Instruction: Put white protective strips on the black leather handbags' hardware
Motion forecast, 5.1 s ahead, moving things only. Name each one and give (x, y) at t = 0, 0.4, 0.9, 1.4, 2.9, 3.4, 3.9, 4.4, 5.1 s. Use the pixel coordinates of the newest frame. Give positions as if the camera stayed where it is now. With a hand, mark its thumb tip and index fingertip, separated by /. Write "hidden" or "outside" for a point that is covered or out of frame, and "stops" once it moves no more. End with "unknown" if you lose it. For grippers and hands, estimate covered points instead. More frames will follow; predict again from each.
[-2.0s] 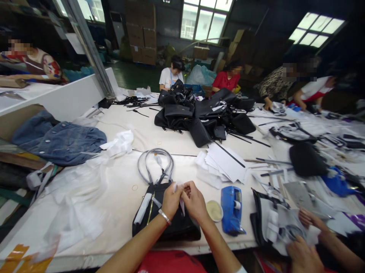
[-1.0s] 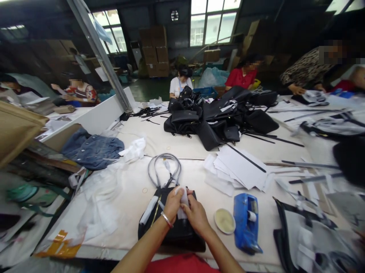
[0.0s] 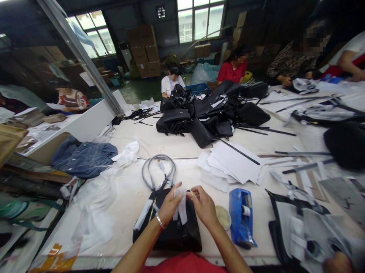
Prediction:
white protective strip: (181, 203) (183, 202) (186, 199) (189, 196) (191, 212) (188, 213) (185, 212) (185, 206) (180, 206)
piece of clear tape: hidden hidden hidden hidden (249, 232) (253, 250) (237, 237) (188, 201) (186, 192)
left hand: (183, 194)/(182, 184) (187, 193)/(185, 181) (189, 194)/(186, 195) (189, 196)/(189, 195) (197, 206)/(196, 205) (194, 206)/(193, 204) (193, 204)/(190, 204) (190, 203)/(189, 204) (183, 194)/(187, 191)
right hand: (190, 194)/(190, 193) (189, 192)/(189, 193) (192, 191)/(195, 194) (194, 192)/(197, 196) (253, 235)/(252, 241) (253, 249)/(254, 258) (238, 243)/(235, 244) (193, 204)/(188, 202) (189, 194)/(191, 190)

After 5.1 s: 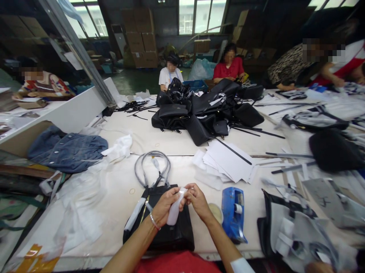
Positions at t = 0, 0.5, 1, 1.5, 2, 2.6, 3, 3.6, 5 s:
left hand: (180, 194)/(184, 191) (185, 200)/(187, 198) (176, 205)/(183, 206) (177, 207)/(182, 206) (181, 208)/(181, 207) (181, 208)/(184, 201) (184, 207)/(185, 200) (185, 206)/(184, 203) (178, 206)/(181, 206)
right hand: (186, 193)/(187, 189) (187, 193)/(185, 187) (181, 210)/(181, 201) (177, 211)/(178, 204) (180, 212)/(180, 205) (179, 211)/(182, 204) (179, 210)/(179, 201) (184, 206)/(182, 206) (180, 205)/(182, 204)

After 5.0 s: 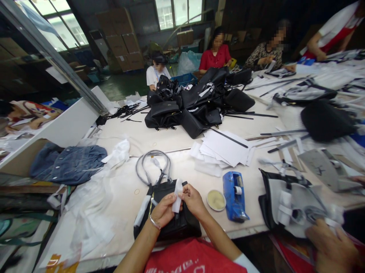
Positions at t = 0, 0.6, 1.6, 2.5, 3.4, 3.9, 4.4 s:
piece of clear tape: hidden hidden (243, 205) (243, 221) (181, 196) hidden hidden
left hand: (178, 196)/(181, 196) (182, 202)/(183, 197) (185, 202)/(185, 203) (184, 202)/(184, 203) (182, 201)/(181, 200) (181, 195)/(182, 197) (177, 192)/(182, 193)
right hand: (180, 195)/(182, 194) (178, 195)/(178, 193) (246, 206)/(247, 214) (245, 223)/(246, 229) (185, 199)/(182, 199) (185, 194)/(188, 182) (180, 192)/(180, 192)

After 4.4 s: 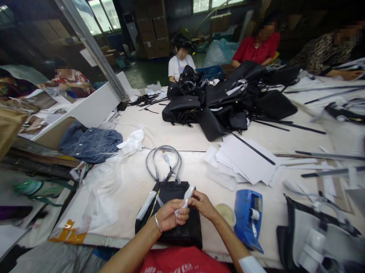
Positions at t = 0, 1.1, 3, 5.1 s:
black leather handbag: (168, 215) (168, 215) (283, 138) (283, 140)
black leather handbag: (212, 125) (212, 125) (212, 125) (205, 121)
white protective strip: (186, 199) (176, 202) (280, 136) hidden
left hand: (185, 202)/(191, 204) (176, 209)/(177, 194) unknown
right hand: (188, 201)/(188, 200) (182, 195)/(184, 195) (308, 146)/(311, 147) (208, 120)/(210, 119)

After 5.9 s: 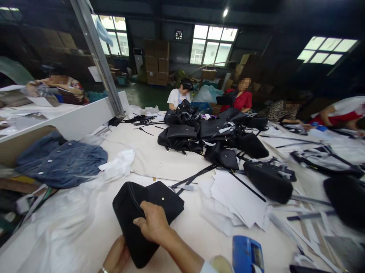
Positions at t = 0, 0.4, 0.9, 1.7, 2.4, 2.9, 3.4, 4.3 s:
black leather handbag: (146, 216) (119, 248) outside outside (165, 252) (162, 240) outside (163, 270)
right hand: (138, 222)/(143, 215) (119, 269)/(124, 255) outside (175, 222)/(180, 212) (159, 198)/(159, 197) (190, 152)/(191, 149) (172, 143)/(170, 137) (130, 231)/(124, 225)

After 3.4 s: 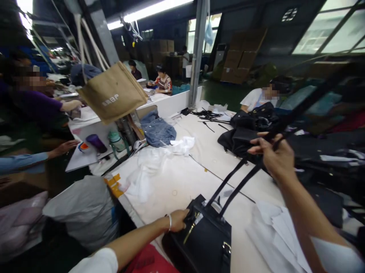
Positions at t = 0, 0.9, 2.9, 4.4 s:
left hand: (188, 230)/(195, 217) (140, 195)/(143, 194) (155, 182)/(154, 184) (145, 182)/(141, 184)
right hand: (264, 141)/(261, 135) (184, 195)/(181, 188) unknown

